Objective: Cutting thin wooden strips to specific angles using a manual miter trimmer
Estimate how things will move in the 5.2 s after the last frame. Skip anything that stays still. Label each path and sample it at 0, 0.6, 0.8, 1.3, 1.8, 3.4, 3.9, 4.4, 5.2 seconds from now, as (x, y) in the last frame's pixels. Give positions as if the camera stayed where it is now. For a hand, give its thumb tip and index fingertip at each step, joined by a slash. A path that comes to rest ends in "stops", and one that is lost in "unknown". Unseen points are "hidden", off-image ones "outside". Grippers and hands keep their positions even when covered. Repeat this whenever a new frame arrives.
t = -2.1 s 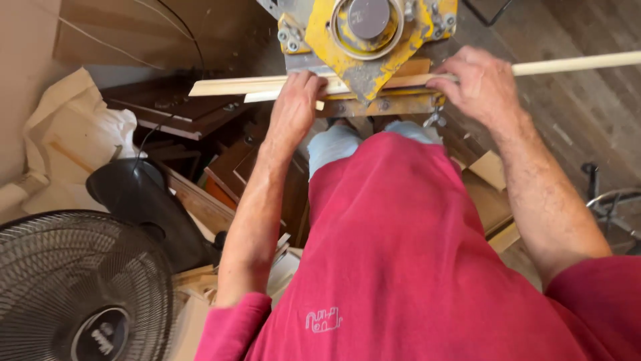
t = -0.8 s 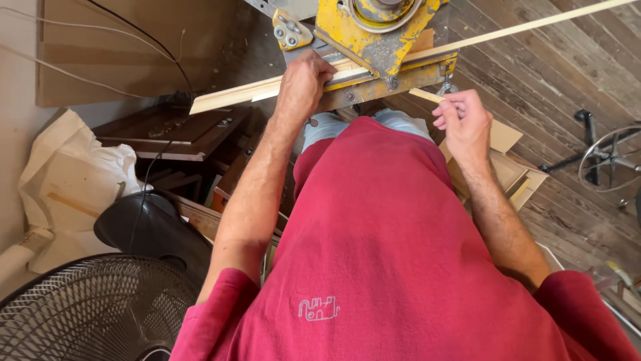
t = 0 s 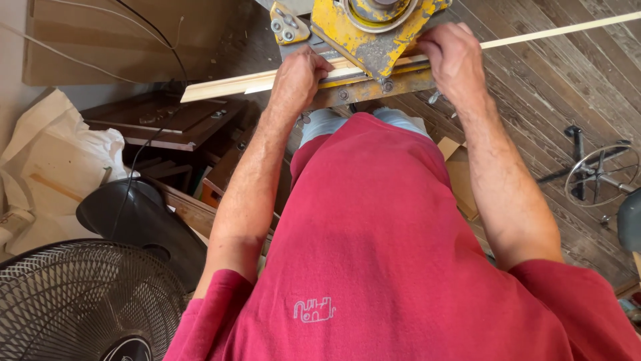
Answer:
long thin wooden strip: (489, 45) (491, 45) (479, 47) (477, 46) (475, 47) (408, 60) stops
right hand: (423, 38)/(423, 47) (417, 58)/(424, 51) (405, 66)/(410, 54) stops

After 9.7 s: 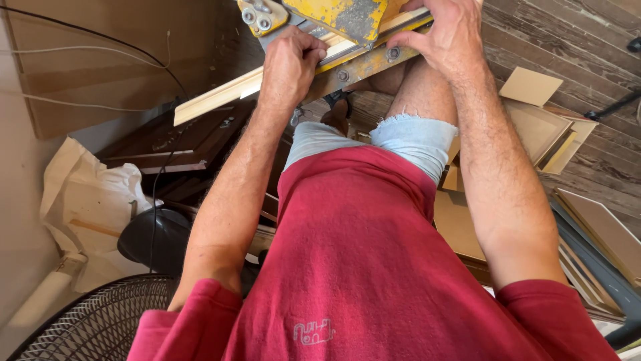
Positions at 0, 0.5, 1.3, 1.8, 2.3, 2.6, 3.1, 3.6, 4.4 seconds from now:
long thin wooden strip: (413, 16) (414, 18) outside stops
left hand: (320, 51)/(323, 52) (317, 51)/(321, 54) (314, 52)/(322, 55) (316, 46)/(319, 50) (306, 62)/(306, 51) (292, 57)/(290, 48) (292, 50)/(296, 43) (288, 46)/(290, 46) (278, 48)/(290, 44)

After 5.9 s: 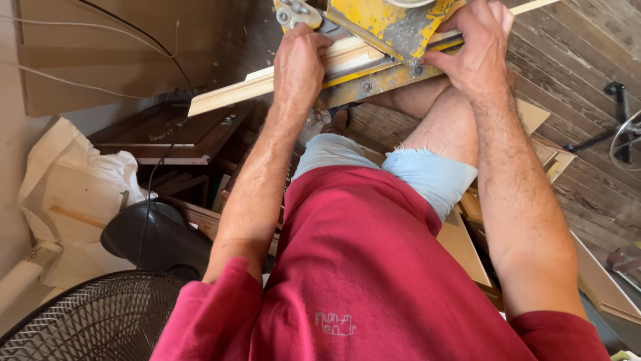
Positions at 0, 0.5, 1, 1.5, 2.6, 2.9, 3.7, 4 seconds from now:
long thin wooden strip: (513, 12) (516, 6) (516, 7) (517, 6) (443, 36) (443, 33) (516, 5) (514, 5)

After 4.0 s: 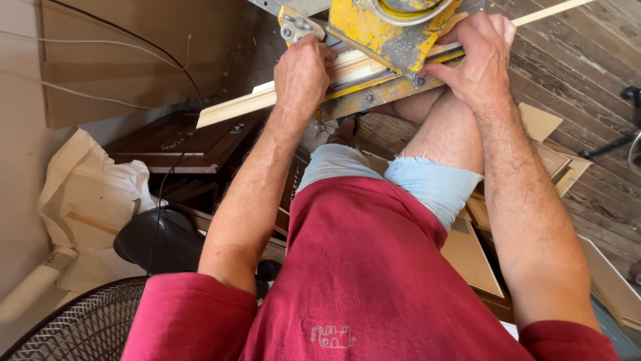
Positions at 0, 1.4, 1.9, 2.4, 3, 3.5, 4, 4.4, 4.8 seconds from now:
long thin wooden strip: (516, 22) (520, 24) (532, 28) outside outside outside outside outside outside
short mitered wooden strip: hidden hidden hidden (309, 99) outside outside outside outside outside
left hand: (316, 65)/(325, 62) (317, 67)/(331, 59) (331, 80)/(334, 63) (335, 98)/(325, 96) outside outside outside (612, 97)/(590, 89) (481, 144)/(479, 134)
right hand: (416, 74)/(443, 47) (414, 79)/(442, 48) (431, 70)/(451, 42) (524, 56)/(541, 45) (591, 101)/(594, 99) (613, 133)/(618, 140) (623, 127)/(628, 133) (601, 98)/(616, 89) (515, 150)/(506, 136)

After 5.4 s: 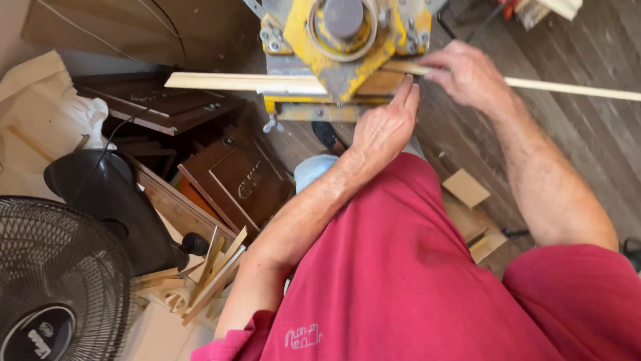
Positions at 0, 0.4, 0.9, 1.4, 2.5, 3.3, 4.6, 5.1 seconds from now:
long thin wooden strip: (526, 84) (514, 62) (510, 59) (505, 70) (517, 61) (512, 57) stops
left hand: (413, 115)/(414, 83) (411, 103)/(405, 74) (417, 100)/(406, 72) (405, 91)/(407, 71) (404, 93)/(402, 75) (402, 91)/(403, 69) (403, 85)/(407, 69) (401, 85)/(407, 66)
right hand: (426, 74)/(420, 60) (421, 67)/(408, 56) (417, 65)/(408, 57) (418, 65)/(413, 55) (420, 67)/(406, 57) stops

